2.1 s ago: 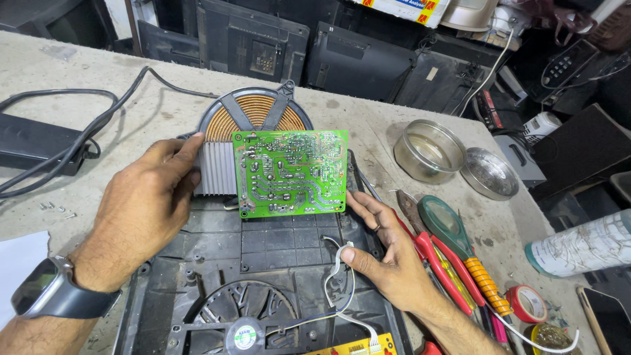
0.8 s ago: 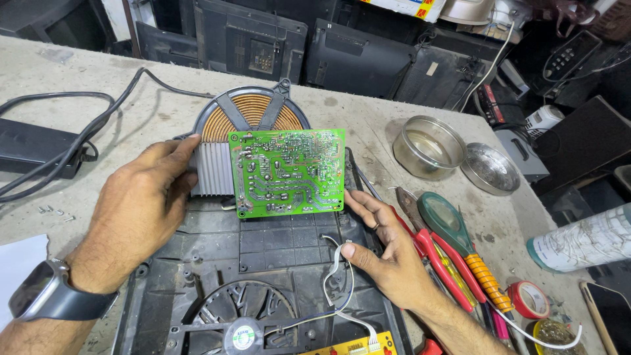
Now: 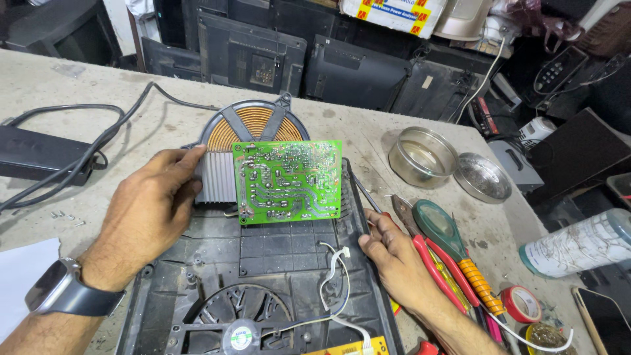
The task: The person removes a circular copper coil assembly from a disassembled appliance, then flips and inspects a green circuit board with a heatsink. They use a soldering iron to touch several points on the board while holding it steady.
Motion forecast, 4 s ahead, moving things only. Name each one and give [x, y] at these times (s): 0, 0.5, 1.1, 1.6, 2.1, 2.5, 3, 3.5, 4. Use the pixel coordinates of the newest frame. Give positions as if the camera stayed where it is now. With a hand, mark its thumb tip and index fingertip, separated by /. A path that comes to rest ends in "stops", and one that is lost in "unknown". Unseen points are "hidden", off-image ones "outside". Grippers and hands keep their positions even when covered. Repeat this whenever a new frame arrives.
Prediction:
green circuit board with heatsink: [275, 180] [275, 194] stops
right hand: [362, 240]/[363, 213] [360, 275]/[366, 224] [360, 277]/[371, 225] [361, 277]/[372, 225] [362, 275]/[373, 225] [361, 278]/[373, 229] [361, 276]/[372, 224] [356, 274]/[366, 222] [358, 277]/[372, 227]

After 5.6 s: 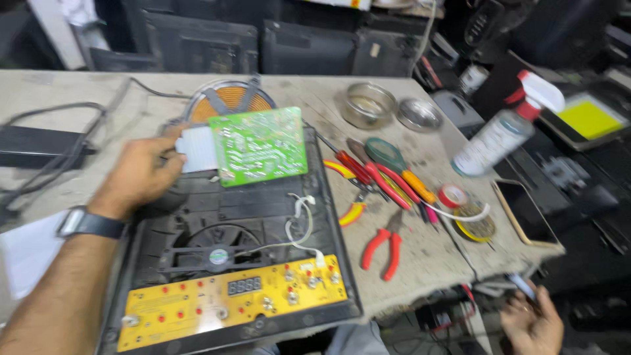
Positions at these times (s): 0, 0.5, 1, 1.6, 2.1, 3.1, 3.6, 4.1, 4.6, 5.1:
soldering iron with grey-blue handle: [519, 283] outside [554, 230] [475, 197] [354, 186] [342, 184] stops
right hand: [544, 277]/[529, 273] outside [577, 234]/[583, 240] [492, 209]/[493, 200] [358, 200]/[370, 183] [344, 197]/[338, 199] stops

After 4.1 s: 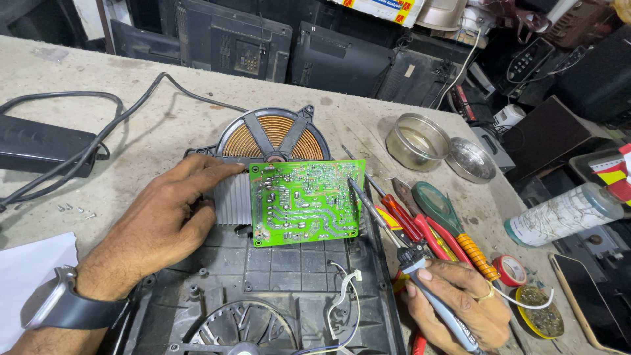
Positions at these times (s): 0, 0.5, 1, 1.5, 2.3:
right hand: [409, 276]/[409, 287] [409, 274]/[409, 283] [411, 275]/[412, 287] [408, 277]/[417, 275] [406, 277]/[414, 280]

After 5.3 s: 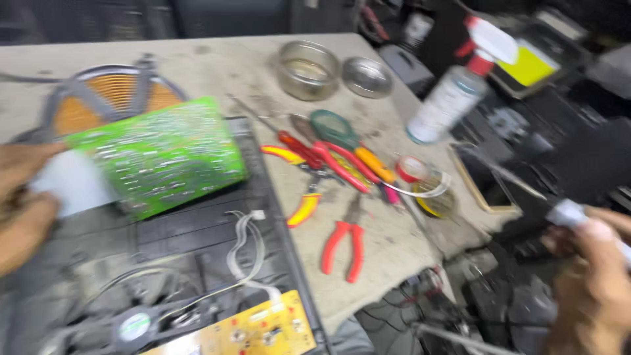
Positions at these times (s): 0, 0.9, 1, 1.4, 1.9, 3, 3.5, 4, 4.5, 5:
soldering iron with grey-blue handle: [564, 212] [287, 193] [283, 192] [276, 190] [275, 188] [276, 189] [280, 188] [276, 189] [295, 191] [285, 190]
left hand: [47, 202]/[69, 140] [34, 202]/[57, 148] stops
right hand: [589, 219]/[574, 206] [289, 212]/[298, 198] [287, 209]/[293, 198] [280, 202]/[278, 204] [278, 200]/[271, 209] [278, 202]/[277, 204] [283, 203]/[283, 201] [280, 203]/[278, 205] [298, 209]/[310, 194] [288, 203]/[300, 190]

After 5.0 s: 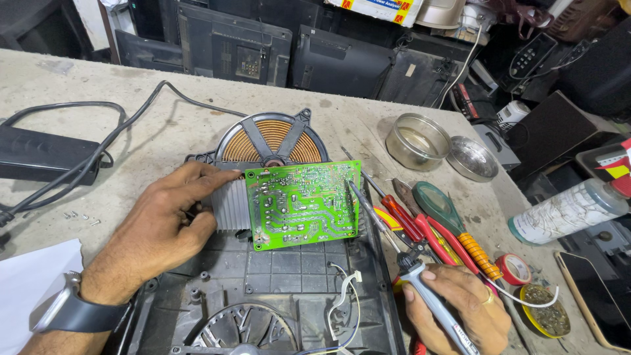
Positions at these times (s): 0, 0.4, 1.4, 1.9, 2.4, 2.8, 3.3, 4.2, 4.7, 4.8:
right hand: [409, 280]/[431, 273] [404, 279]/[423, 275] [409, 278]/[431, 270] [405, 280]/[425, 273] [402, 279]/[423, 274] [401, 278]/[418, 276] [399, 279]/[410, 281] [404, 288]/[422, 283] [411, 287]/[430, 279] [411, 286]/[430, 278]

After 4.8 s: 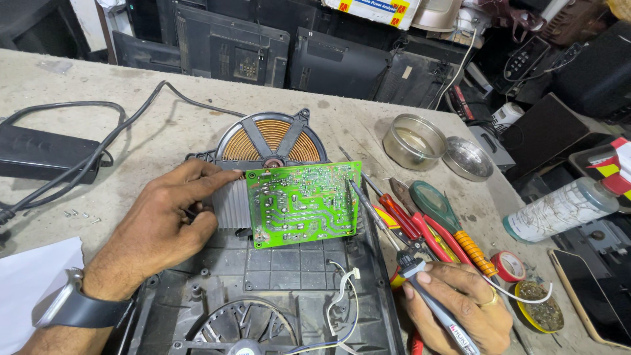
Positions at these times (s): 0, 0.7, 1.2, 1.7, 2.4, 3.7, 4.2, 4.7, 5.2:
right hand: [408, 281]/[426, 273] [403, 278]/[415, 279] [401, 278]/[412, 279] [400, 277]/[408, 280] [407, 282]/[428, 273] [409, 280]/[430, 273] [409, 281]/[429, 272] [411, 282]/[431, 273] [416, 283]/[439, 270]

